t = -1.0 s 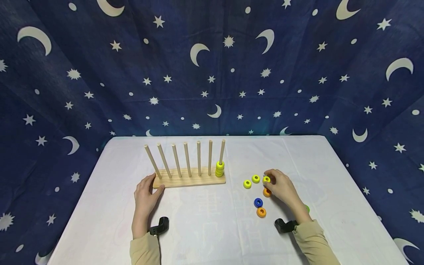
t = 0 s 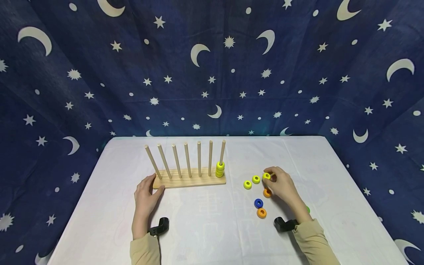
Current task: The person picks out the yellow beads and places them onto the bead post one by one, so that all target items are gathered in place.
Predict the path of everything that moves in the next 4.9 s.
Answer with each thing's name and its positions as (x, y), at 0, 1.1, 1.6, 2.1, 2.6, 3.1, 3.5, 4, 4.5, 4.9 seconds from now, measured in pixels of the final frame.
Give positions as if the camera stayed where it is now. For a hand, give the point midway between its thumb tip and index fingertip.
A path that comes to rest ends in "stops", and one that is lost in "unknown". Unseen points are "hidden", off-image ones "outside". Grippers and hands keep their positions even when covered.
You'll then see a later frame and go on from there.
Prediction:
yellow bead: (266, 177) (253, 157) (241, 147) (230, 141) (228, 139) (225, 139) (224, 141) (221, 162) stops
right hand: (267, 176) (252, 156) (240, 147) (229, 142) (226, 140) (222, 140) (222, 142) (225, 145) (235, 150) (247, 157)

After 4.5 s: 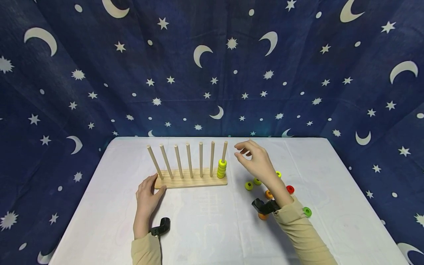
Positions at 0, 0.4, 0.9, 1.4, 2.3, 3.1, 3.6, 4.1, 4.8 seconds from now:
yellow bead: (257, 182) (257, 182) (257, 182) (257, 182) (258, 180) (258, 179) (258, 173) (255, 164) (248, 155)
right hand: (237, 150) (249, 158) (259, 169) (258, 177) (258, 181) (259, 180) (259, 174) (254, 164) (248, 155)

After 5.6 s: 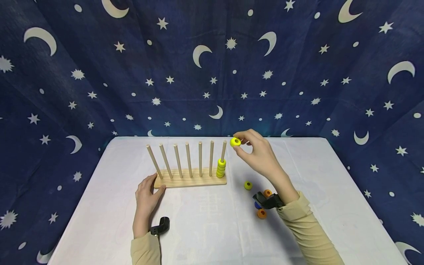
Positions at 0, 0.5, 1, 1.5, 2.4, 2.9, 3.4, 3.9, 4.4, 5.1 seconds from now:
yellow bead: (236, 142) (229, 139) (226, 140) (224, 147) (222, 159) stops
right hand: (236, 143) (229, 139) (226, 141) unknown

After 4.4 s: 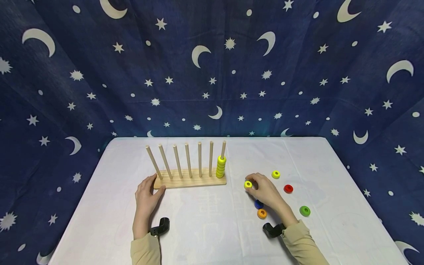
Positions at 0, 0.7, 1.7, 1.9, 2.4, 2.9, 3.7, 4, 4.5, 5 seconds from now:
yellow bead: (248, 185) (248, 185) (247, 176) (247, 173) (244, 163) (241, 152) (230, 138) (226, 139) (225, 142) (224, 144)
right hand: (247, 185) (248, 187) (248, 178) (247, 174) (244, 164) (242, 152) (230, 139) (226, 140) (225, 143) (224, 145)

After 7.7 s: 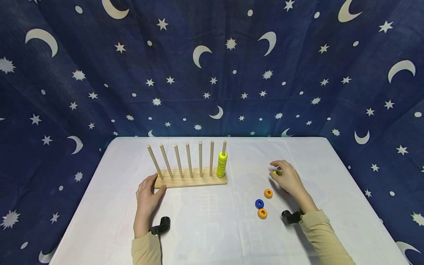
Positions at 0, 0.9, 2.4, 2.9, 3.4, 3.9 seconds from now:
yellow bead: (276, 174) (276, 174) (267, 163) (260, 155) (253, 149) (247, 143)
right hand: (273, 169) (277, 173) (267, 163) (261, 156) (253, 149) (246, 144)

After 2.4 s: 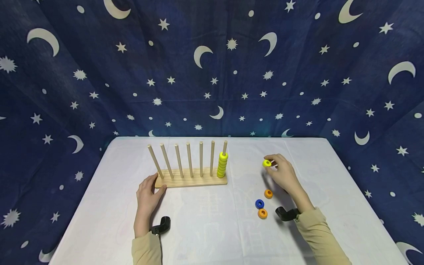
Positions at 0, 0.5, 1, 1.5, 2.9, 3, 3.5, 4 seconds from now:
yellow bead: (267, 163) (261, 155) (254, 149) (247, 144) (228, 138) (227, 138) (226, 141) (223, 151)
right hand: (267, 163) (261, 156) (254, 149) (247, 144) (227, 138) (226, 138) (225, 142) unknown

